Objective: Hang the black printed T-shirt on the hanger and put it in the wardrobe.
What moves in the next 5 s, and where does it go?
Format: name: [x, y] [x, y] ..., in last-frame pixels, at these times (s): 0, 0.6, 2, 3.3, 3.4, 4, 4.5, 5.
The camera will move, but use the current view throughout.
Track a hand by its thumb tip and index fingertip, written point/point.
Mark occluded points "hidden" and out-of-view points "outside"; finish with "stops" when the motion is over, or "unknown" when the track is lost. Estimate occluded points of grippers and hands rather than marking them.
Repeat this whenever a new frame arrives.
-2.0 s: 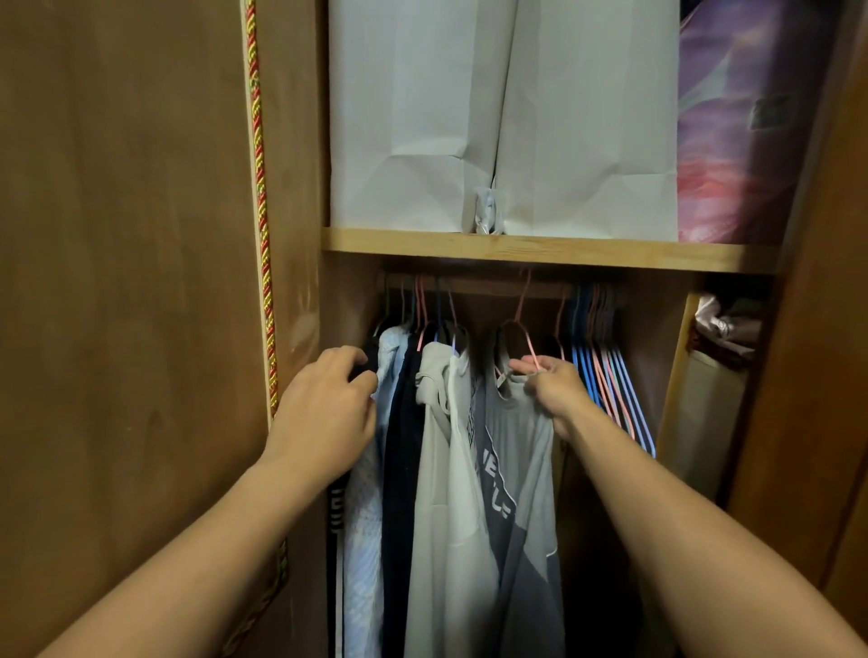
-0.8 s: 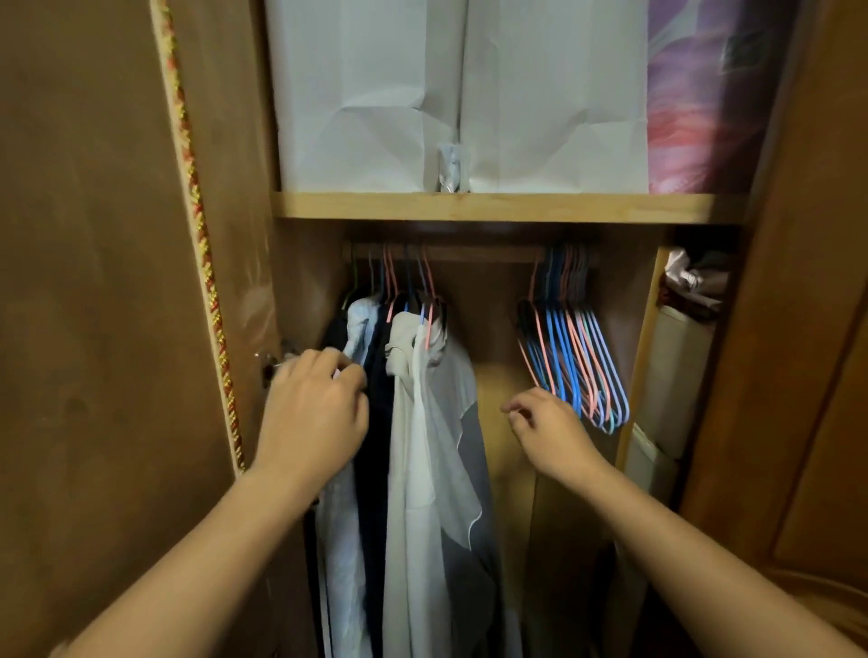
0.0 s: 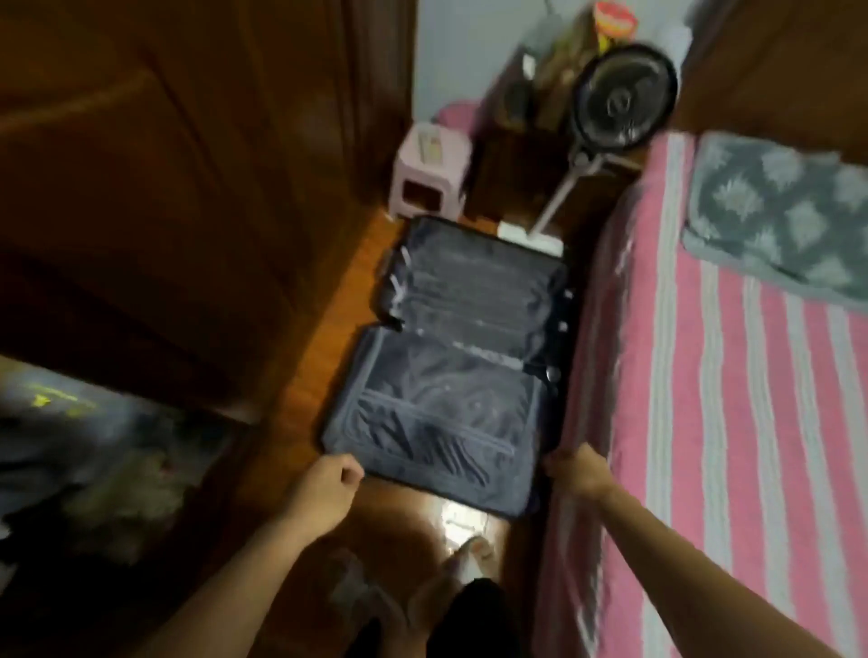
gray suitcase divider flap: [437, 414] [437, 414] [441, 414] [435, 416] [435, 416] [443, 418] [444, 417] [447, 393]
left hand: [349, 480]/[362, 488] [421, 488]/[425, 489] [433, 405]/[440, 385] [402, 403]/[400, 410] [376, 418]/[372, 426] [365, 450]/[363, 452] [338, 414]/[339, 412] [358, 346]/[366, 343]
right hand: [549, 474]/[546, 480] [516, 518]/[512, 523] [537, 385]/[538, 382] [397, 453]/[399, 461] [369, 447]/[367, 458] [372, 464]/[363, 457] [382, 453]/[385, 452] [421, 401]/[426, 407]

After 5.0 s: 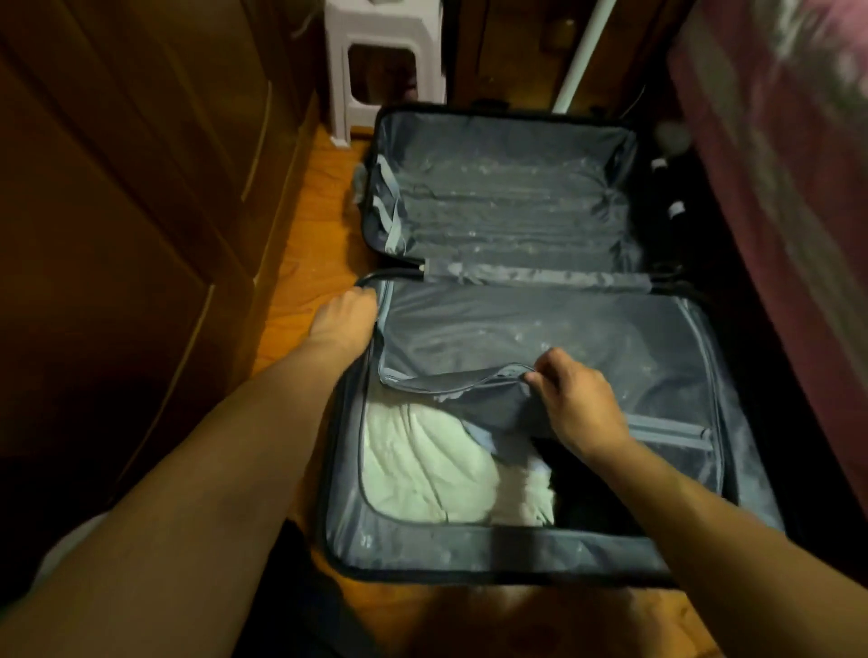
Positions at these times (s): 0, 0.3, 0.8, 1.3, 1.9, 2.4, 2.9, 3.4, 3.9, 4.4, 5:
gray suitcase divider flap: [542, 355] [521, 330] [515, 225] [512, 242] [523, 249] [525, 226] stops
black PROHIBIT print T-shirt: [590, 495] [590, 495] [590, 495] [590, 495] [590, 495] [642, 390] [727, 351] hidden hidden hidden hidden
left hand: [350, 309]/[362, 302] [366, 276]/[372, 277] [456, 186]/[462, 182] [460, 304]/[465, 287] [440, 258]/[437, 243] [544, 447]/[546, 407] [595, 401]/[606, 394] unknown
right hand: [528, 373]/[542, 383] [571, 337]/[562, 312] [600, 137]/[590, 128] [626, 299]/[619, 263] [637, 298]/[645, 289] [623, 437]/[623, 415] [758, 371]/[793, 368] unknown

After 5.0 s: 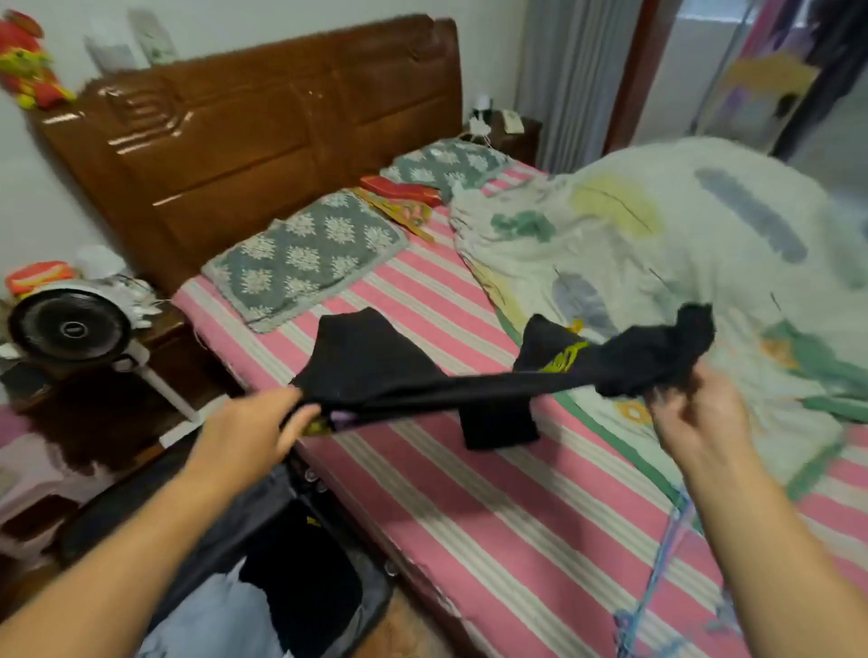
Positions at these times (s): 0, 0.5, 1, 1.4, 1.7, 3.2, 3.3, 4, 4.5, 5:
black PROHIBIT print T-shirt: [454, 387] [500, 517] [561, 491] [532, 388] [518, 463] [504, 409] [493, 455] [466, 351] [371, 481] [384, 433]
light blue hanger: [658, 577] [658, 577] [658, 577] [658, 577] [658, 577] [488, 361] [497, 303] [498, 118] [476, 310] [385, 288]
left hand: [313, 408]/[294, 415] [479, 476]/[495, 427] [505, 375]/[503, 371] [504, 454]/[518, 452] [463, 599]/[459, 576] [492, 431]/[512, 420] [501, 391]/[496, 373] [307, 216]/[333, 177] [306, 368]/[307, 313] [345, 269]/[387, 246]
right hand: [681, 340]/[667, 338] [606, 457]/[627, 467] [731, 354]/[742, 374] [688, 411]/[696, 436] [664, 639]/[655, 629] [498, 451]/[502, 422] [508, 397]/[507, 386] [522, 213]/[518, 225] [591, 387]/[547, 377] [487, 361]/[457, 358]

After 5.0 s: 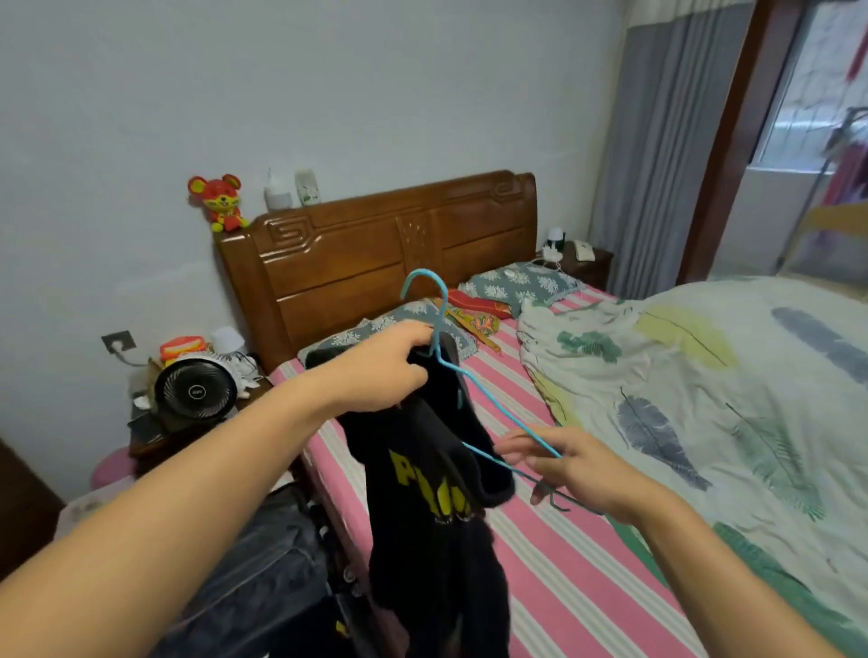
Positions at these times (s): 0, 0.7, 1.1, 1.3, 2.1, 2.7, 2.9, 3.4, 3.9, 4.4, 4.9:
black PROHIBIT print T-shirt: [427, 516] [358, 446] [212, 507] [212, 522] [308, 550] [170, 611] [125, 657] outside outside outside hidden
light blue hanger: [445, 387] [358, 299] [279, 306] [281, 308] [208, 392] [159, 391] [60, 449] outside outside hidden hidden
left hand: [416, 369]/[450, 355] [309, 265]/[318, 259] [234, 288]/[238, 294] [244, 300]/[246, 321] [164, 402]/[173, 388] outside outside outside outside unknown
right hand: [524, 461]/[496, 454] [532, 445]/[508, 433] [356, 422]/[333, 395] [287, 409]/[282, 374] [356, 370]/[340, 352] [208, 355]/[233, 392] [121, 401]/[169, 434] [185, 433]/[177, 455] outside outside unknown

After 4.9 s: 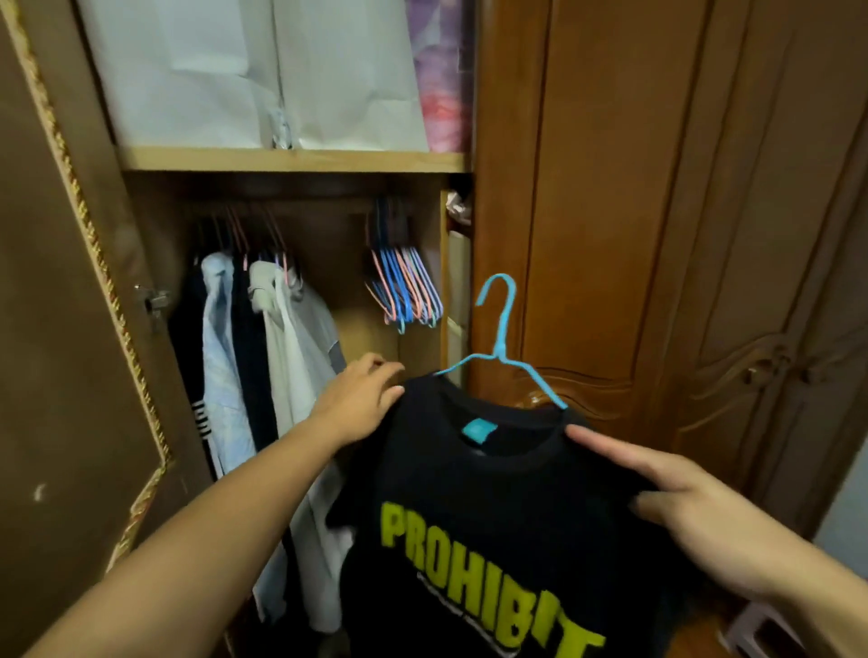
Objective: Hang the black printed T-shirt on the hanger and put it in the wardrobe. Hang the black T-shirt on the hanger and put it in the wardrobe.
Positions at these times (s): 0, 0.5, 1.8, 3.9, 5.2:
black PROHIBIT print T-shirt: [495, 570] [400, 423] [368, 349] hidden hidden
light blue hanger: [499, 364] [369, 280] [336, 230] hidden hidden
left hand: [396, 386]/[397, 372] [277, 353]/[289, 308] [270, 340]/[272, 298] outside unknown
right hand: [633, 509]/[566, 431] [435, 363]/[391, 319] [360, 273]/[355, 257] outside unknown

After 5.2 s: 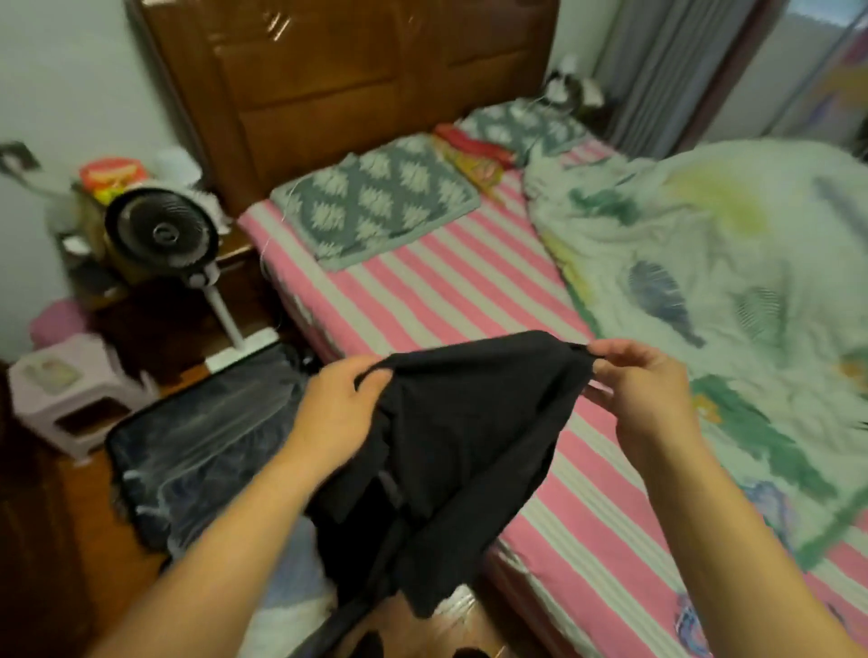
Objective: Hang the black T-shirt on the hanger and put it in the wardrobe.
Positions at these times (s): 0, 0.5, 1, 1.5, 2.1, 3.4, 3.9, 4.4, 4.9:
black GENUINE print T-shirt: [454, 448] [598, 392] [645, 355] [578, 450] [578, 450] [589, 448] [621, 441] [733, 485] outside
light blue hanger: hidden [772, 578] [772, 578] [772, 578] [777, 579] [718, 478] [806, 450] [833, 464] outside
left hand: [384, 368]/[393, 372] [489, 312]/[479, 325] [568, 214]/[570, 219] [473, 427]/[469, 417] [603, 507]/[610, 512] [550, 406]/[551, 406] [581, 402]/[591, 401] [691, 412]/[691, 405] outside
right hand: [594, 371]/[587, 353] outside/[867, 390] [867, 359]/[867, 326] [712, 593]/[704, 597] [769, 600]/[778, 615] [724, 475]/[725, 467] [820, 432]/[815, 436] [834, 440]/[843, 449] outside

